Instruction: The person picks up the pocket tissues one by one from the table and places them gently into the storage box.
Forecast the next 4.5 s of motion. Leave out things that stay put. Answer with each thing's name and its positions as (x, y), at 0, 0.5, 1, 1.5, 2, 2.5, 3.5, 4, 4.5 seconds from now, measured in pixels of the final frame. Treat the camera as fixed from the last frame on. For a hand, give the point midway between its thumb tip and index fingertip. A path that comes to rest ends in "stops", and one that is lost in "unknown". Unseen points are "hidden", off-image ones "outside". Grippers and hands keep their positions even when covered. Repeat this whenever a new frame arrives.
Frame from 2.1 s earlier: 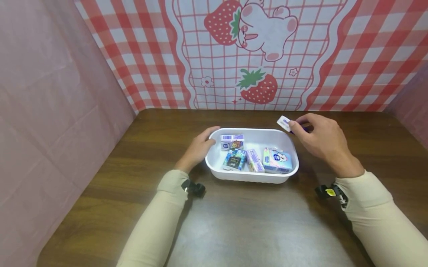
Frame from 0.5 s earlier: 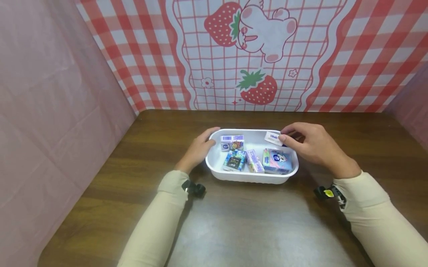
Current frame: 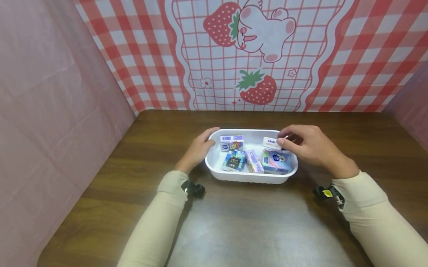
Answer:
right hand: (281, 140) (279, 141) (277, 143) (275, 145) (276, 144) (279, 142) (285, 142) (288, 141) (292, 144)

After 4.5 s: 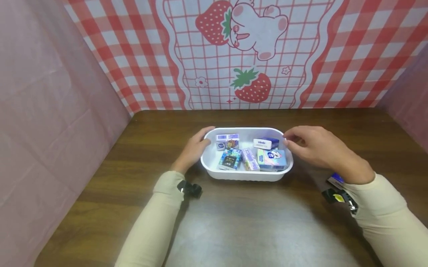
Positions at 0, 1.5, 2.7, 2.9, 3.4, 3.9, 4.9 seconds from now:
right hand: (287, 142) (296, 153) (310, 161) (313, 163) (317, 165) (320, 166) (328, 168)

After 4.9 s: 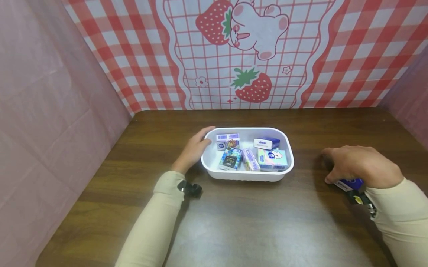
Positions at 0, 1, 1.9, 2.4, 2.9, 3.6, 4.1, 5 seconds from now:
blue and white Vinda pocket tissue pack: (348, 183) (339, 178) (325, 169) (320, 165) (314, 157) (314, 149) (310, 147) (303, 147)
right hand: (330, 168) (322, 163) (314, 155) (310, 153) (306, 148) (306, 141) (304, 142) (297, 141)

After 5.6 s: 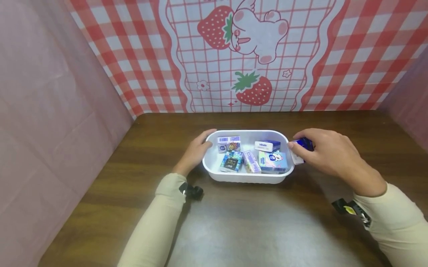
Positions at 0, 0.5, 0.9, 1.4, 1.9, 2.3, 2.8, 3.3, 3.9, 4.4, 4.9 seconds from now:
blue and white Vinda pocket tissue pack: (302, 149) (299, 148) (295, 147) (289, 145) (281, 145) (277, 145) (273, 145) (268, 147) (259, 148) (255, 148) (250, 150)
right hand: (295, 144) (292, 143) (288, 142) (283, 141) (276, 140) (270, 141) (268, 141) (262, 142) (255, 142) (251, 144) (245, 145)

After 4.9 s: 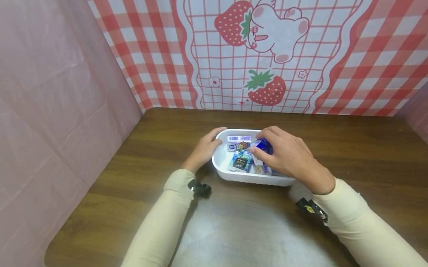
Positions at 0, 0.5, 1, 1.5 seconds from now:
blue and white Vinda pocket tissue pack: (262, 151) (256, 152) (247, 155) (248, 154)

